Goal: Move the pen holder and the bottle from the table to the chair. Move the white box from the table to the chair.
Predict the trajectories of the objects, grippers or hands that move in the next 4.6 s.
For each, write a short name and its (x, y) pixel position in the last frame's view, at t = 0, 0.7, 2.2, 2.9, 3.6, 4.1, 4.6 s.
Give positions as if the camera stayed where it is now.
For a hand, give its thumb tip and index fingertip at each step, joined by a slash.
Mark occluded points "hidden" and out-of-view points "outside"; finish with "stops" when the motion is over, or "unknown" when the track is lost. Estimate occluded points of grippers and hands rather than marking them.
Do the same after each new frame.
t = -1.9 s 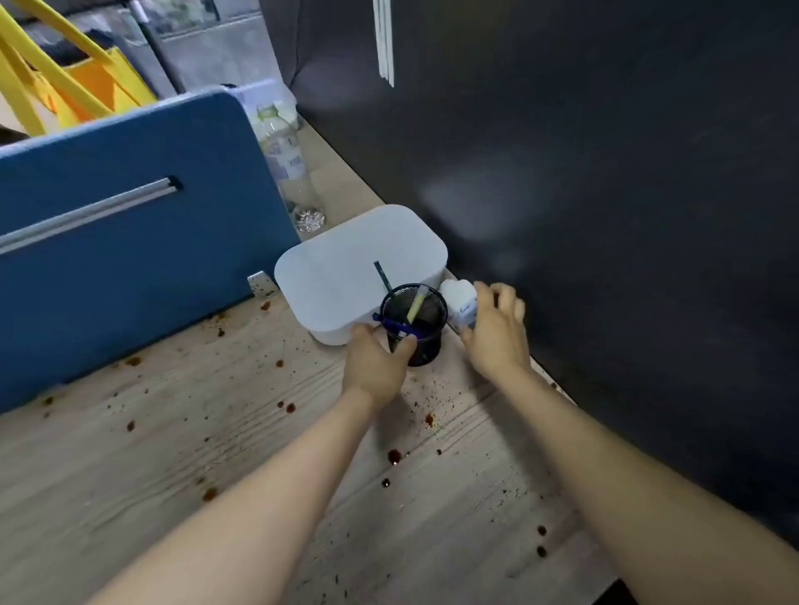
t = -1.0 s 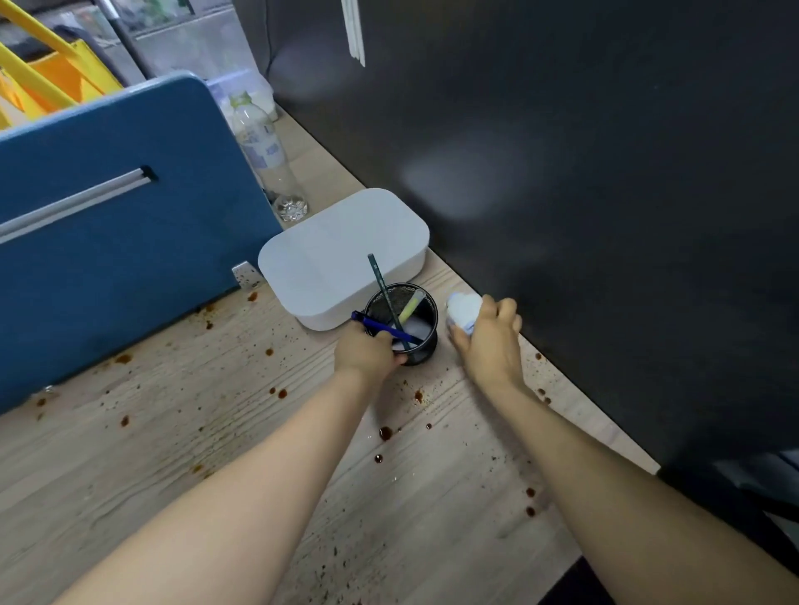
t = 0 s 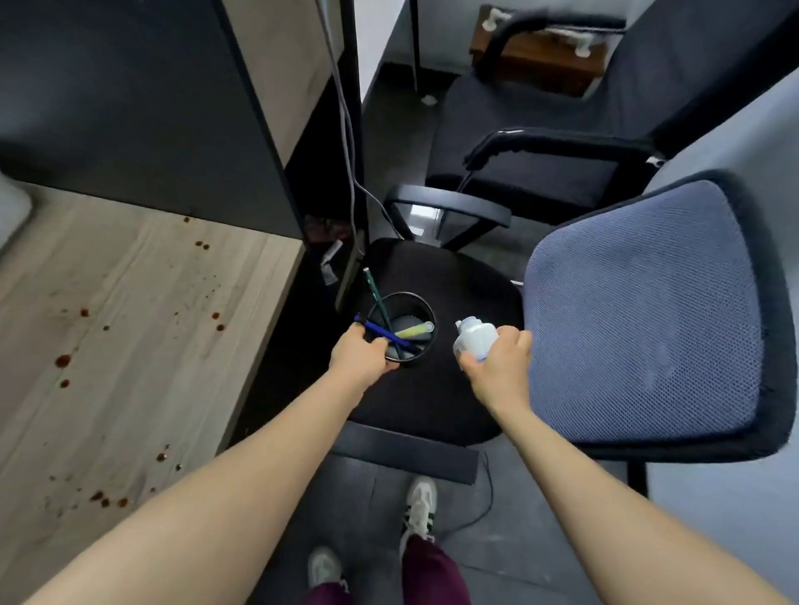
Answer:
black mesh pen holder with pens: (401, 328) (419, 377) stops
small white bottle: (476, 339) (460, 386) (461, 393) stops
white rounded box: (10, 210) (10, 210) (10, 210) (10, 210) outside (28, 281) (248, 305)
left hand: (379, 342)/(370, 324) (402, 388)/(400, 371) (266, 310)/(268, 301) outside outside outside (149, 416)/(147, 403)
right hand: (462, 353)/(495, 341) (453, 388)/(468, 372) (334, 288)/(336, 281) outside/(48, 199) outside/(8, 188) (53, 259)/(80, 230) (323, 319)/(343, 289)

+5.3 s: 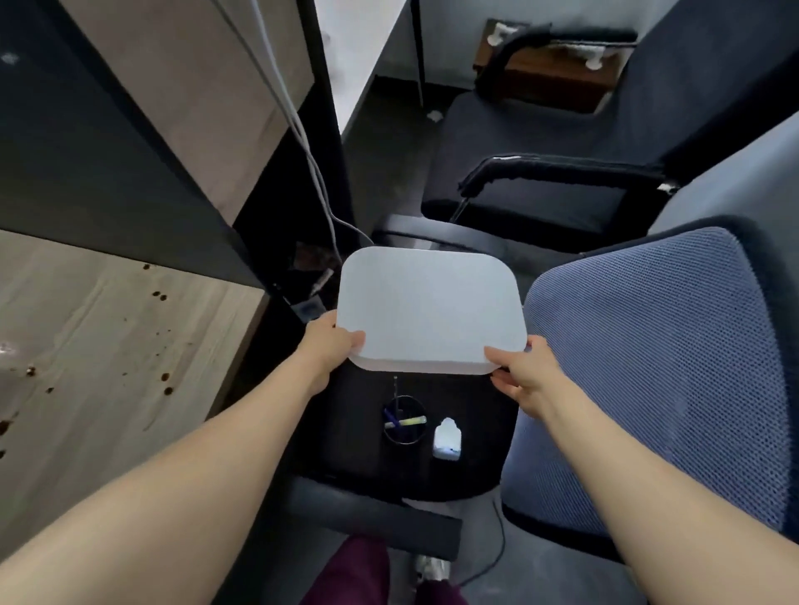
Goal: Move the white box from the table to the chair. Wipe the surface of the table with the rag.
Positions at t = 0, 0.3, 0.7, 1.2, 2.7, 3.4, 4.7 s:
white rounded box: (431, 309) (440, 309) (431, 340) (427, 345) hidden hidden (357, 392)
left hand: (358, 338)/(356, 316) (383, 320)/(375, 298) (377, 354)/(374, 335) (370, 348)/(359, 328) unknown
right hand: (484, 351)/(502, 339) (474, 354)/(496, 347) (458, 378)/(478, 371) (465, 375)/(479, 365) unknown

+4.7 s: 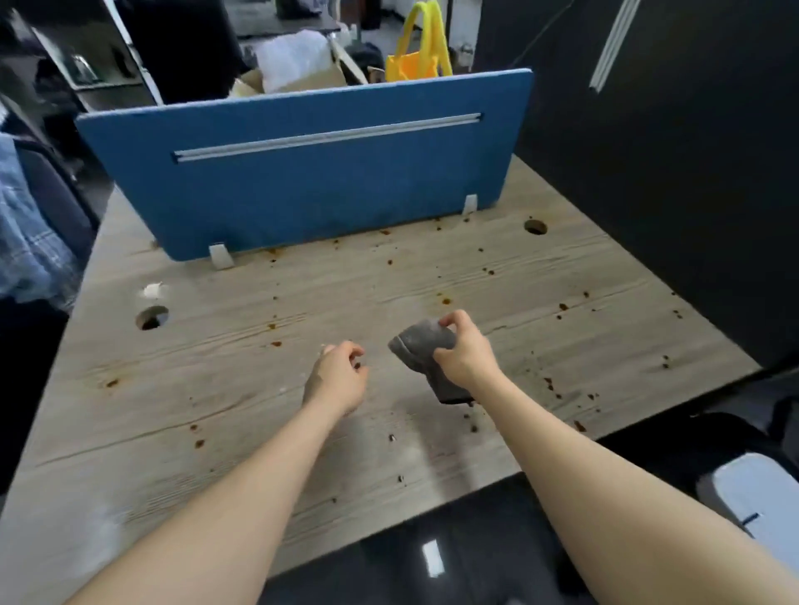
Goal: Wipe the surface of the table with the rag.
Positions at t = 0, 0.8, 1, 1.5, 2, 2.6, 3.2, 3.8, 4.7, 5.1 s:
gray rag with black trim: (431, 355) (626, 297) (620, 272) (579, 233) (586, 236) (561, 202) (547, 201) (540, 190) (528, 187) (519, 193)
left hand: (361, 364)/(359, 349) (554, 286)/(545, 269) (547, 263)/(540, 247) (514, 237)/(508, 225) (511, 225)/(506, 215) stops
right hand: (441, 349)/(443, 326) (639, 281)/(630, 269) (629, 259)/(624, 248) (583, 221)/(578, 213) (562, 237)/(565, 220) (542, 203)/(547, 189) (531, 205)/(531, 188) (533, 191)/(533, 177) (522, 193)/(513, 178) (512, 197)/(503, 183)

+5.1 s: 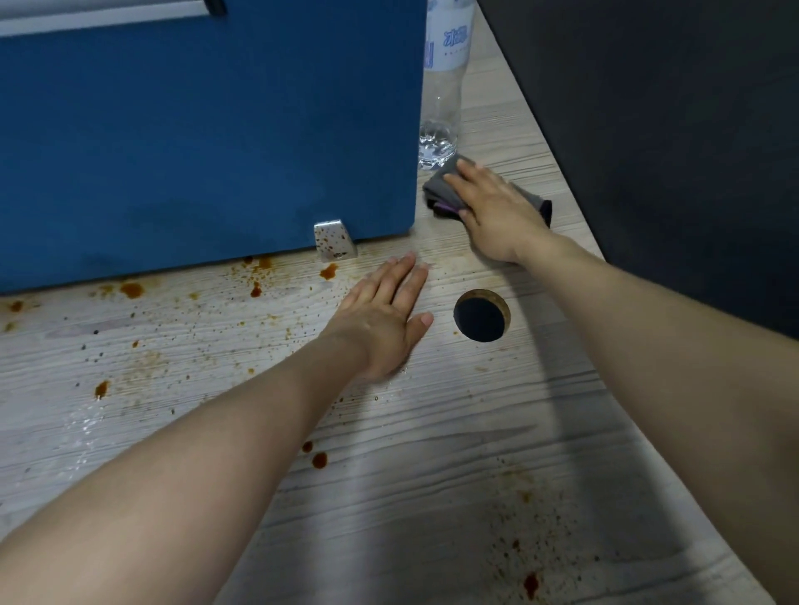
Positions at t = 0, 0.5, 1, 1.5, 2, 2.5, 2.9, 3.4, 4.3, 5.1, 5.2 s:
gray rag with black trim: (478, 197) (469, 210) (499, 198) (469, 229) (474, 246) (500, 259) (526, 263) (579, 273) (594, 343) (585, 309) (582, 312)
left hand: (429, 307)/(421, 256) (429, 306)/(420, 256) (428, 306)/(420, 256) (427, 306)/(418, 257) (426, 306)/(418, 257) (428, 306)/(420, 257) (427, 306)/(419, 257) (427, 305)/(418, 256) (441, 341)/(434, 292) stops
right hand: (460, 205)/(450, 164) (437, 223)/(428, 181) (469, 203)/(474, 160) (434, 236)/(430, 189) (442, 257)/(437, 209) (469, 273)/(467, 222) (493, 271)/(494, 224) (550, 273)/(575, 228) (550, 345)/(581, 294) (541, 311)/(566, 262) (536, 317)/(567, 268)

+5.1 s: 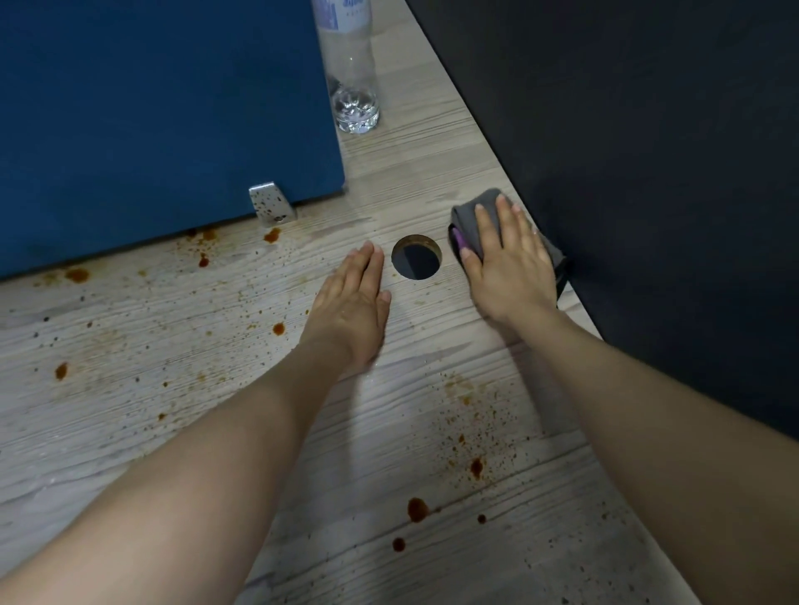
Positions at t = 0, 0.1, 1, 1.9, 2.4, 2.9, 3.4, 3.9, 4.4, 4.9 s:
gray rag with black trim: (504, 241) (501, 243) (491, 239) (427, 275) (433, 276) (437, 266) (407, 295) (377, 248) (331, 241) (383, 219)
left hand: (383, 283)/(371, 242) (383, 283)/(371, 241) (384, 283)/(372, 240) (330, 337)/(316, 288) stops
right hand: (467, 248)/(484, 202) (464, 253)/(485, 206) (456, 247)/(471, 201) (391, 289)/(398, 236) (442, 308)/(405, 251) (473, 304)/(433, 240) (376, 321)/(377, 264) (370, 278)/(335, 226) (341, 253)/(296, 211) (386, 242)/(359, 197)

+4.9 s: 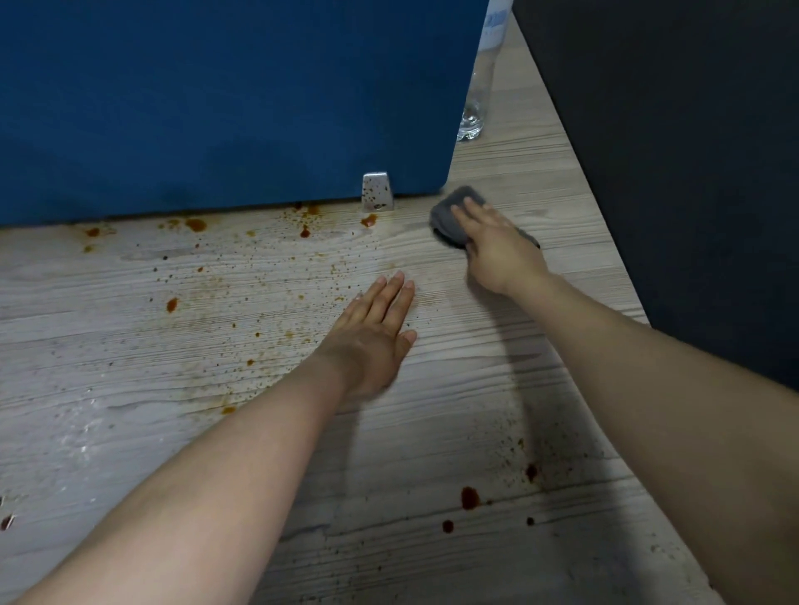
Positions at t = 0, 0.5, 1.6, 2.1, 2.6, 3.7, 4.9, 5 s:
gray rag with black trim: (473, 223) (458, 244) (462, 274) (530, 341) (622, 360) (644, 360) (646, 366) (648, 367)
left hand: (412, 322)/(408, 275) (413, 324)/(408, 277) (413, 324)/(406, 278) (443, 352)/(460, 289) (508, 369)/(486, 312) stops
right hand: (472, 245)/(454, 200) (462, 255)/(430, 212) (455, 307)/(431, 248) (513, 360)/(506, 303) (576, 366)/(601, 320) (604, 364)/(627, 320) (608, 370)/(629, 325) (606, 370)/(630, 326)

